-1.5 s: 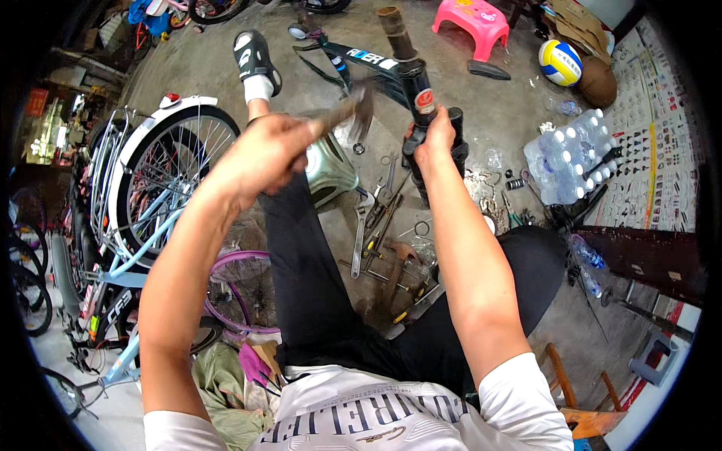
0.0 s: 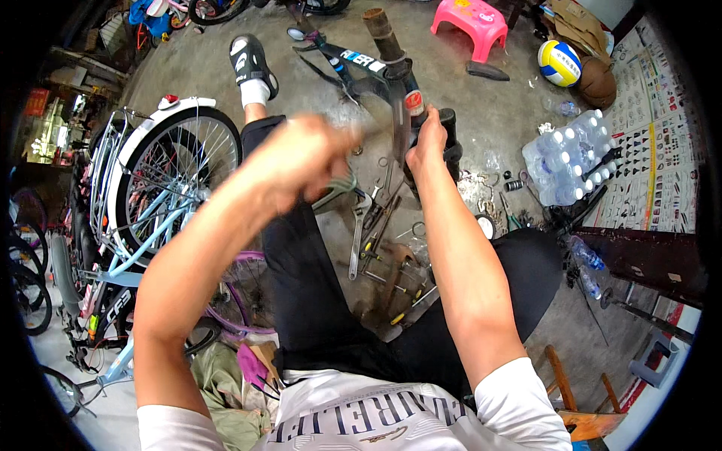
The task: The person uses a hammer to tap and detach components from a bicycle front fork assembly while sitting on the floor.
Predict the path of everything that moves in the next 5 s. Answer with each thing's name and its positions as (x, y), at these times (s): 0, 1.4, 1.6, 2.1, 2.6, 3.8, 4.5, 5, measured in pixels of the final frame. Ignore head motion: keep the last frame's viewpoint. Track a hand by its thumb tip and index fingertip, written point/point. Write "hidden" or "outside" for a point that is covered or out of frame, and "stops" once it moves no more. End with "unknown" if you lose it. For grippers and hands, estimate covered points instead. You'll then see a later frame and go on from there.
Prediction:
claw hammer with wooden handle: (378, 126) (353, 28) (369, 206) (372, 222) (378, 226) (298, 183) (336, 153) (347, 141)
left hand: (361, 124)/(351, 152) (338, 80)/(342, 115) (352, 198)/(339, 230) (353, 213)/(345, 239) (360, 223)/(352, 249) (328, 208)/(320, 191) (326, 150)/(345, 165) (338, 128)/(359, 139)
right hand: (436, 102)/(422, 110) (434, 104)/(420, 113) (431, 103)/(418, 111) (425, 102)/(412, 111) (424, 103)/(411, 110) (429, 102)/(409, 112) (415, 107)/(410, 127) (424, 102)/(420, 123)

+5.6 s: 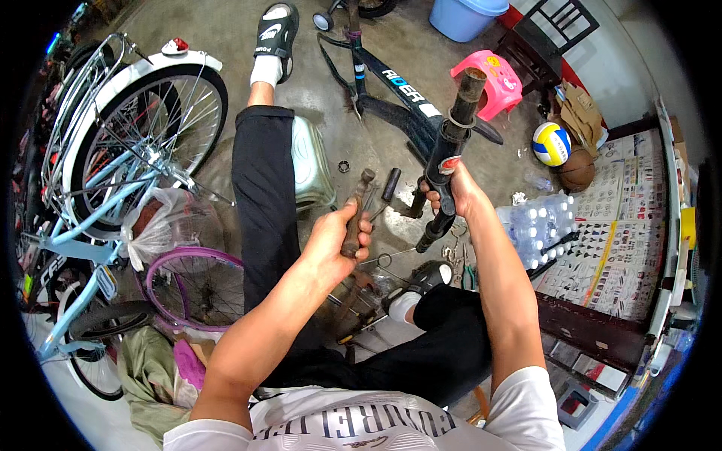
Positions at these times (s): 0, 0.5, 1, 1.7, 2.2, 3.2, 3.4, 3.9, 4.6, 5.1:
claw hammer with wooden handle: (359, 207) (364, 218) (370, 196) (434, 132) (361, 216) (392, 172) (424, 130) (376, 173) (449, 121) (411, 152)
teal bicycle frame with black front fork: (424, 120) (430, 116) (432, 114) (430, 100) (443, 110) (437, 105) (422, 90) (421, 99) (442, 86) (448, 91)
left hand: (355, 198)/(369, 211) (362, 214)/(371, 226) (378, 192)/(382, 203) (443, 140)/(444, 157) (366, 219)/(371, 229) (409, 155)/(417, 171) (434, 135)/(440, 152) (391, 172)/(398, 186) (457, 125)/(463, 144) (421, 162)/(423, 174)
right hand: (444, 151)/(430, 178) (452, 181)/(440, 178) (447, 193)/(454, 175) (448, 188)/(456, 166) (487, 181)/(462, 183) (465, 146)/(455, 143) (467, 142)/(454, 143) (453, 139)/(439, 155) (484, 122)/(461, 142) (462, 163)/(476, 150)

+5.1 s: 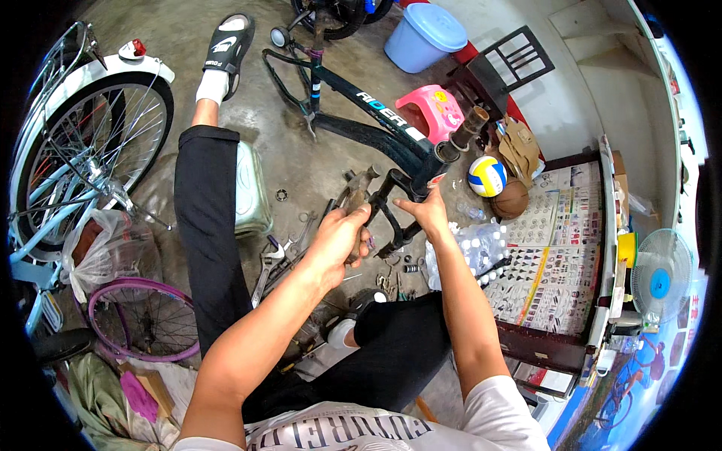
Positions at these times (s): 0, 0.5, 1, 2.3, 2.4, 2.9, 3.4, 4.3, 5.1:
claw hammer with wooden handle: (358, 198) (358, 184) (371, 185) (312, 246) (296, 254) (310, 261) (307, 270) (315, 267) (304, 266)
teal bicycle frame with black front fork: (397, 133) (396, 132) (396, 135) (423, 112) (423, 112) (435, 120) (428, 119) (451, 125) (415, 136)
left hand: (367, 209)/(367, 220) (374, 188)/(375, 200) (397, 184)/(396, 196) (320, 253)/(317, 262) (307, 261)/(303, 269) (317, 267)/(312, 273) (314, 279)/(309, 286) (324, 276)/(316, 282) (312, 275)/(304, 281)
right hand: (401, 202)/(415, 187) (415, 207)/(417, 193) (414, 204)/(414, 192) (410, 164)/(412, 177) (385, 171)/(394, 178) (432, 191)/(433, 194) (436, 174)/(428, 179) (418, 176)/(409, 175) (428, 178)/(417, 183)

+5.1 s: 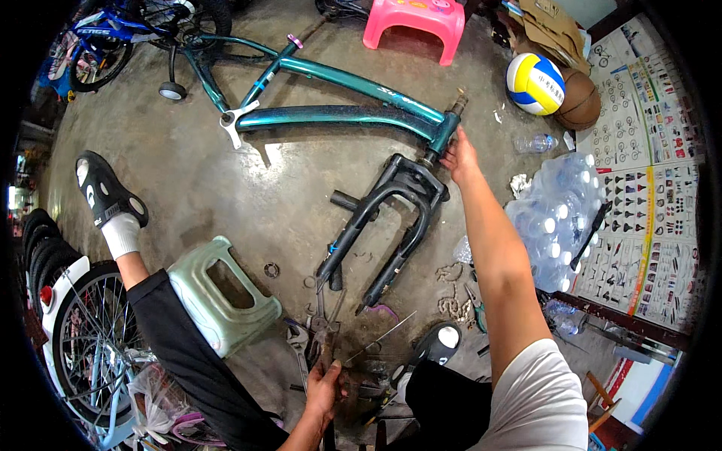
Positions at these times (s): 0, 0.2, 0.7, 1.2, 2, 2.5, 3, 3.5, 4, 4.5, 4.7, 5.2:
claw hammer with wooden handle: (328, 350) (329, 352) (315, 367) (307, 370) (299, 368) (309, 393) (286, 379) (272, 389) (267, 394) (271, 381) (293, 390) (256, 416)
teal bicycle frame with black front fork: (361, 115) (358, 115) (354, 114) hidden outside outside (211, 450) (232, 375) (239, 363) (256, 328) (264, 333) (194, 419)
left hand: (338, 362)/(337, 363) (340, 361)/(339, 365) (325, 372)/(327, 376) (317, 370)/(321, 373) (317, 378)/(322, 381) (330, 402)/(332, 402) (301, 390)/(316, 390) (286, 388)/(301, 395) (292, 406)/(306, 403) (287, 392)/(302, 391) (312, 401)/(321, 399) (273, 434)/(292, 424)
right hand: (456, 127)/(447, 138) (441, 117)/(434, 129) (453, 94)/(466, 103) (414, 218)/(501, 173) (406, 312)/(462, 240) (376, 321)/(438, 183) (418, 318)/(406, 196) (437, 281)/(447, 174) (439, 305)/(448, 179) (598, 223)/(507, 85) unknown

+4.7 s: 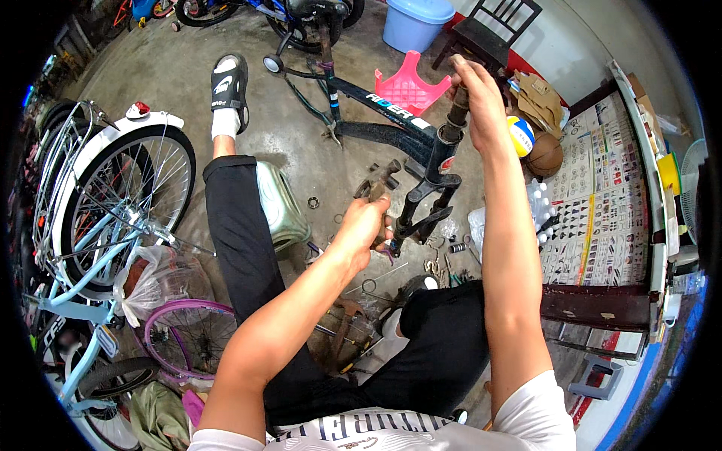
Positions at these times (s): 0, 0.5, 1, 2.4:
claw hammer with wooden handle: (378, 192) (375, 174) (378, 174) (380, 189)
teal bicycle frame with black front fork: (406, 129) (388, 129) (387, 129) (377, 131)
left hand: (389, 195)/(387, 206) (385, 180)/(386, 190) (387, 177)/(389, 187) (388, 193)/(394, 202)
right hand: (460, 61)/(451, 63) (447, 47)/(432, 60) (446, 40)/(433, 56) (434, 39)/(424, 54)

